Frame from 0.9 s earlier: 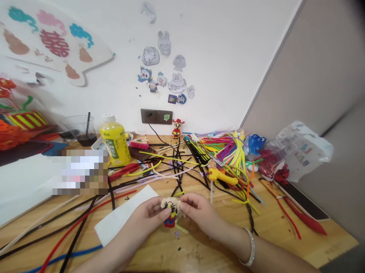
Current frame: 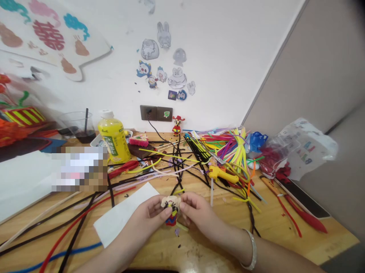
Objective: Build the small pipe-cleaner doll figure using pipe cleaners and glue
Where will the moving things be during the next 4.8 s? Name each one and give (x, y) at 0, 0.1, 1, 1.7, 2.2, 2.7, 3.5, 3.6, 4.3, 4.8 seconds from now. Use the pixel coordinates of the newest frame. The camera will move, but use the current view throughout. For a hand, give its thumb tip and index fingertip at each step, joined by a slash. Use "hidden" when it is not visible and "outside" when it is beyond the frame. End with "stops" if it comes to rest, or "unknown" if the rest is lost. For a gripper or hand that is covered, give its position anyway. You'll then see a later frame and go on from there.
small pipe-cleaner doll: (171, 210) (171, 210) (171, 215) (168, 216) (166, 210) (169, 202) (171, 205) (171, 206) (171, 203) (170, 214)
left hand: (178, 208)/(176, 208) (177, 208)/(176, 206) (179, 215)/(180, 212) (171, 204)/(168, 209) (167, 193)/(165, 204) (170, 197)/(169, 194) (170, 203)/(171, 197) (170, 204)/(171, 200) (168, 207)/(173, 194) (168, 224)/(173, 207)
right hand: (178, 204)/(180, 210) (178, 206)/(180, 209) (180, 214)/(180, 213) (177, 222)/(174, 217) (173, 213)/(174, 214) (176, 209)/(175, 215) (175, 217)/(174, 206) (175, 218)/(174, 209) (179, 210)/(175, 207) (179, 220)/(173, 218)

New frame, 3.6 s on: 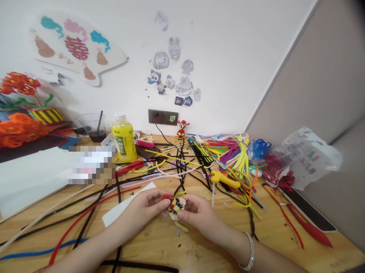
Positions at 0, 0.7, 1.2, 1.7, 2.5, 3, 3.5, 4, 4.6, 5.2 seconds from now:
small pipe-cleaner doll: (174, 205) (174, 202) (172, 212) (172, 209) (174, 207) (155, 185) (139, 176) (175, 195) (176, 204) (176, 202)
left hand: (173, 203)/(174, 200) (171, 206)/(176, 194) (170, 221)/(176, 206) (168, 218)/(175, 201) (170, 199)/(173, 207) (157, 179)/(159, 180) (143, 169)/(143, 170) (174, 189)/(178, 187) (180, 201)/(181, 195) (179, 198)/(178, 191)
right hand: (178, 216)/(177, 208) (181, 209)/(177, 206) (181, 218)/(175, 217) (180, 217)/(176, 212) (176, 217)/(177, 211) (181, 200)/(178, 196) (182, 195)/(180, 192) (178, 209)/(176, 190) (176, 214)/(174, 199) (176, 216)/(176, 196)

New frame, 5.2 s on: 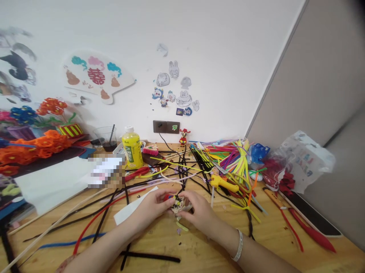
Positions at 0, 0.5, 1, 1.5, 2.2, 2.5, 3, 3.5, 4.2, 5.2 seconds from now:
small pipe-cleaner doll: (177, 203) (173, 205) (174, 197) (159, 181) (144, 173) (142, 175) (170, 191) (176, 207) (178, 213) (176, 202)
left hand: (179, 199)/(179, 193) (175, 199)/(175, 196) (174, 196)/(177, 185) (159, 189)/(159, 171) (144, 178)/(141, 164) (144, 177)/(139, 166) (169, 201)/(170, 180) (179, 220)/(183, 193) (181, 230)/(185, 204) (179, 205)/(175, 197)
right hand: (177, 217)/(177, 198) (181, 204)/(182, 209) (182, 194)/(184, 201) (187, 190)/(185, 190) (187, 192)/(187, 193) (186, 193)/(186, 194) (184, 203)/(179, 200) (182, 215)/(179, 216) (182, 222)/(183, 226) (182, 214)/(181, 202)

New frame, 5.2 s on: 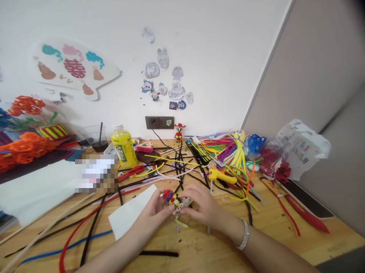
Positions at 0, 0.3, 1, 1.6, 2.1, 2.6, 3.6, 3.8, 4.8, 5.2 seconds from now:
small pipe-cleaner doll: (173, 200) (169, 205) (174, 205) (176, 206) (177, 205) (145, 180) (143, 187) (142, 187) (143, 182) (144, 183)
left hand: (176, 203)/(172, 195) (180, 209)/(173, 199) (178, 206)/(179, 195) (183, 214)/(179, 198) (184, 214)/(179, 200) (149, 177)/(149, 179) (135, 195)/(142, 179) (143, 193)/(144, 180) (143, 190)/(141, 176) (145, 190)/(143, 177)
right hand: (180, 212)/(179, 200) (182, 208)/(176, 200) (181, 204)/(179, 204) (181, 203)/(176, 205) (182, 201)/(178, 204) (187, 195)/(183, 190) (188, 199)/(181, 202) (188, 201)/(180, 203) (186, 203)/(181, 207) (184, 204)/(181, 210)

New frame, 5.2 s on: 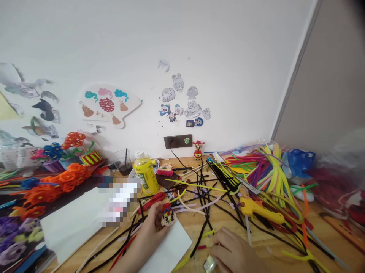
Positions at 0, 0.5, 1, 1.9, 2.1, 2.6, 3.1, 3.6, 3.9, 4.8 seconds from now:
red pipe cleaner: (127, 245) (127, 245) (127, 245) (127, 245) (127, 245) (127, 245) (131, 223) (135, 200) (166, 192) (169, 184)
left hand: (169, 223)/(166, 206) (170, 221)/(167, 203) (157, 207)/(158, 208) (149, 208)/(153, 208) (152, 211)/(156, 208) (152, 216)/(162, 210) unknown
right hand: (216, 251)/(214, 260) (219, 243)/(217, 247) (223, 228)/(220, 233) (215, 218)/(209, 221) (199, 212)/(195, 218) (189, 200)/(190, 203) (200, 190)/(200, 191) (202, 190)/(201, 193) (193, 189)/(189, 192) unknown

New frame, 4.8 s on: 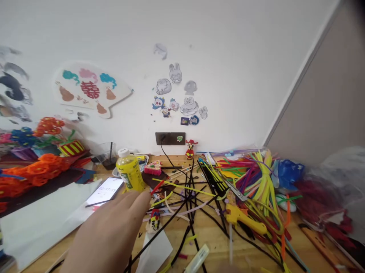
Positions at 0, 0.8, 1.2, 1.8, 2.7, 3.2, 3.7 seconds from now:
red pipe cleaner: (152, 192) (156, 193) (158, 205) (170, 207) (161, 205) (165, 199) (175, 197)
left hand: (136, 212)/(149, 205) (141, 204)/(154, 204) (146, 211)/(157, 206) (161, 218)/(161, 225) (152, 211)/(167, 201) (170, 220)/(176, 194) (176, 219)/(178, 184)

